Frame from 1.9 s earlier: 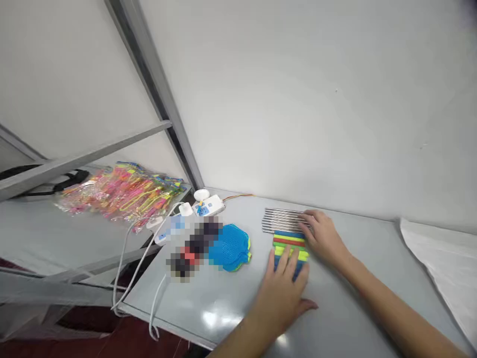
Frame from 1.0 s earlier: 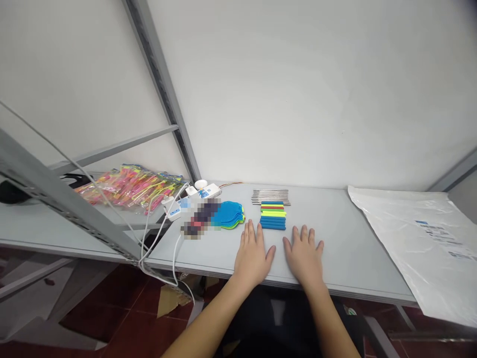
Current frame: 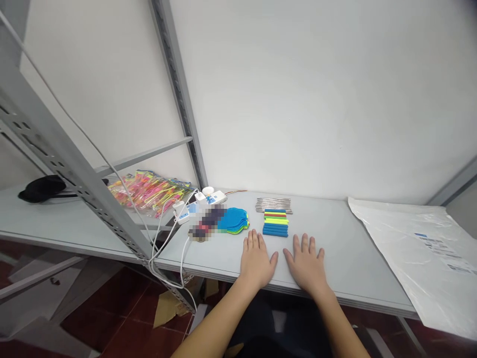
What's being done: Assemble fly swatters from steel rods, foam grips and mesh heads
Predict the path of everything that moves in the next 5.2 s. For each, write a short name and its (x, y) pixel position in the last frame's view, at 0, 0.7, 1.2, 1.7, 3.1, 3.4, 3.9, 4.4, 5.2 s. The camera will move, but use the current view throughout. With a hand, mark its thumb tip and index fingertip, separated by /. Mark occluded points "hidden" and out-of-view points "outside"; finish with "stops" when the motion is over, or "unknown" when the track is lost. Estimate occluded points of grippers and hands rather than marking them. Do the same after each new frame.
telescopic steel rod: hidden hidden (268, 197) (268, 189) (337, 205) (325, 206) (329, 214) (316, 217) (309, 221)
blue foam grip: (275, 211) (275, 211) (275, 211) (276, 211) (307, 239) (306, 240) (296, 234) (287, 231) (284, 231)
left hand: (276, 252)/(260, 234) (273, 253)/(263, 231) (270, 210)/(270, 205) (265, 209)/(269, 209) (311, 237)/(314, 240) (310, 237)/(313, 240) (279, 214)/(290, 218) (268, 206)/(283, 214) (268, 203)/(278, 213)

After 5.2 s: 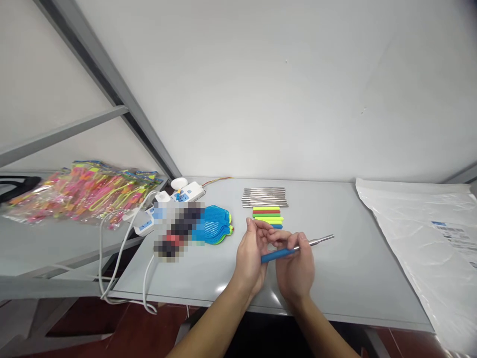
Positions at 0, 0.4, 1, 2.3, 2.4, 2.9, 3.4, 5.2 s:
telescopic steel rod: (313, 243) (259, 240) (182, 256) (319, 249) (321, 250) (320, 254) (286, 244) (242, 223)
blue foam grip: (277, 255) (241, 264) (183, 292) (306, 285) (298, 282) (305, 269) (264, 284) (226, 237)
blue mesh swatter head: (212, 223) (212, 223) (207, 227) (335, 235) (319, 234) (322, 235) (317, 234) hidden
left hand: (253, 218)/(268, 229) (243, 268)/(250, 276) (182, 265)/(190, 284) (312, 248)/(318, 278) (307, 257)/(313, 283) (306, 266)/(299, 288) (281, 257)/(285, 272) (232, 234)/(227, 244)
right hand: (302, 235)/(291, 251) (245, 244)/(234, 234) (212, 242)/(213, 234) (323, 230)/(313, 237) (331, 223)/(330, 237) (330, 223)/(331, 246) (316, 232)/(324, 221) unknown

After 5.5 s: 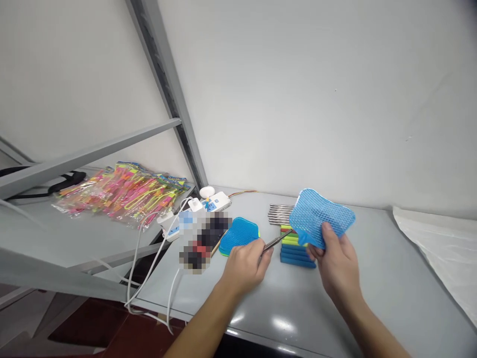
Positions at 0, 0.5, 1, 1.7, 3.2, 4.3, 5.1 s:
telescopic steel rod: (277, 241) (277, 239) (284, 247) (287, 243) (338, 250) (343, 251) (363, 247)
blue foam grip: hidden hidden hidden (255, 281) (303, 297) (299, 292) (296, 286)
blue mesh swatter head: (320, 218) (322, 205) (329, 207) (316, 210) (366, 222) (392, 216) (448, 206)
left hand: (268, 250)/(261, 261) (268, 251)/(262, 261) (282, 256)/(277, 272) (283, 254)/(278, 272) (336, 255)/(330, 274) (337, 259)/(338, 273) (334, 261)/(330, 277)
right hand: (325, 225)/(324, 241) (321, 215)/(316, 228) (330, 215)/(323, 229) (318, 216)/(318, 229) (358, 227)/(371, 238) (357, 233)/(348, 242) (399, 217)/(391, 231)

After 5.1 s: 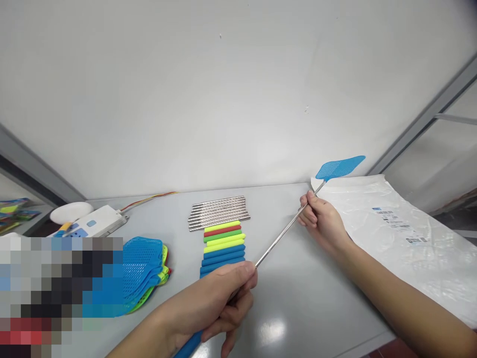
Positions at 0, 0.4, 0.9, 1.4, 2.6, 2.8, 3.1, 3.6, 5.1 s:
telescopic steel rod: (282, 234) (282, 230) (290, 217) (296, 213) (330, 200) (332, 199) (330, 202) (322, 208) (325, 210)
blue foam grip: (194, 342) (197, 346) (180, 342) (184, 333) (213, 259) (213, 258) (208, 261) (235, 260) (226, 260)
blue mesh swatter head: (338, 168) (330, 167) (347, 153) (357, 150) (409, 152) (411, 147) hidden hidden (440, 167)
left hand: (253, 266)/(248, 293) (258, 264)/(254, 289) (252, 262)/(239, 291) (247, 265)/(237, 295) (222, 267)/(209, 289) (219, 258)/(210, 280) (226, 256)/(217, 279) (237, 259)/(227, 285) (232, 251)/(228, 273)
right hand: (309, 190)/(305, 206) (273, 230)/(268, 248) (302, 193)/(299, 206) (316, 186)/(307, 196) (356, 174)/(349, 186) (358, 175)/(349, 187) (344, 185)/(334, 198) (307, 206)/(299, 217) (293, 216)/(285, 222)

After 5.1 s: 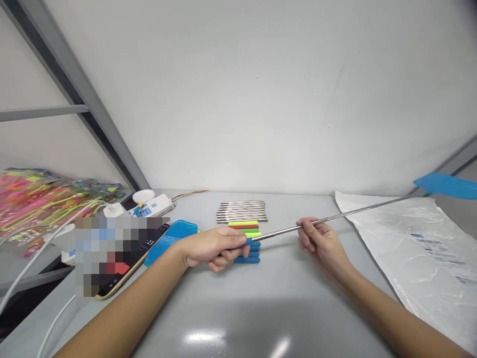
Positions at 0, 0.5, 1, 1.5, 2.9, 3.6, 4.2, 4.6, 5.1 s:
telescopic steel rod: (335, 217) (325, 218) (321, 223) (322, 220) (283, 240) (265, 245) (267, 238) (274, 249) (320, 230)
blue foam grip: (244, 244) (235, 251) (251, 263) (250, 259) (245, 257) (244, 255) (248, 247) (260, 292) (331, 264)
blue mesh swatter head: (449, 186) (429, 178) (398, 178) (397, 174) (337, 207) (306, 223) (306, 221) (289, 197) (309, 202)
left hand: (250, 237)/(245, 255) (240, 247)/(236, 266) (255, 252)/(251, 275) (253, 251)/(248, 273) (248, 246)/(244, 268) (248, 244)/(244, 266) (253, 252)/(252, 255) (269, 261)/(273, 285) (269, 276)/(269, 293)
right hand: (306, 219)/(298, 224) (317, 214)/(311, 221) (289, 234)/(284, 243) (323, 212)/(313, 219) (311, 219)/(290, 220) (302, 227)/(304, 234) (305, 222)/(310, 236) (279, 245)/(272, 245) (319, 229)/(325, 238)

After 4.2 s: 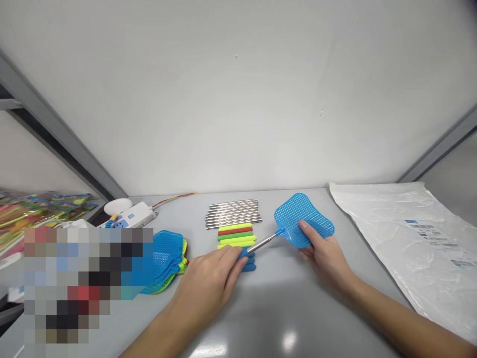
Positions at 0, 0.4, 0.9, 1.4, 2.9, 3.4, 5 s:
telescopic steel rod: (262, 243) (271, 255) (318, 227) hidden (296, 245) stops
blue foam grip: (241, 256) (258, 312) (331, 265) (328, 272) (300, 295) stops
blue mesh swatter head: (303, 220) (283, 196) (305, 198) (295, 206) (286, 217) stops
telescopic steel rod: hidden hidden hidden hidden (382, 304) (337, 285) (275, 273)
blue foam grip: hidden (233, 271) (233, 271) hidden (239, 282) (231, 304) (252, 305)
left hand: (247, 264)/(246, 266) (265, 277)/(271, 302) (267, 292)/(268, 310) (267, 245)/(259, 250) (220, 298)/(217, 297) (236, 306)/(239, 302) (260, 322)/(250, 316)
right hand: (303, 223)/(309, 237) (276, 258)/(267, 256) (317, 227)/(324, 237) (288, 218)/(295, 223) (384, 289)/(385, 287) (321, 279)/(315, 288) (260, 270)/(254, 300)

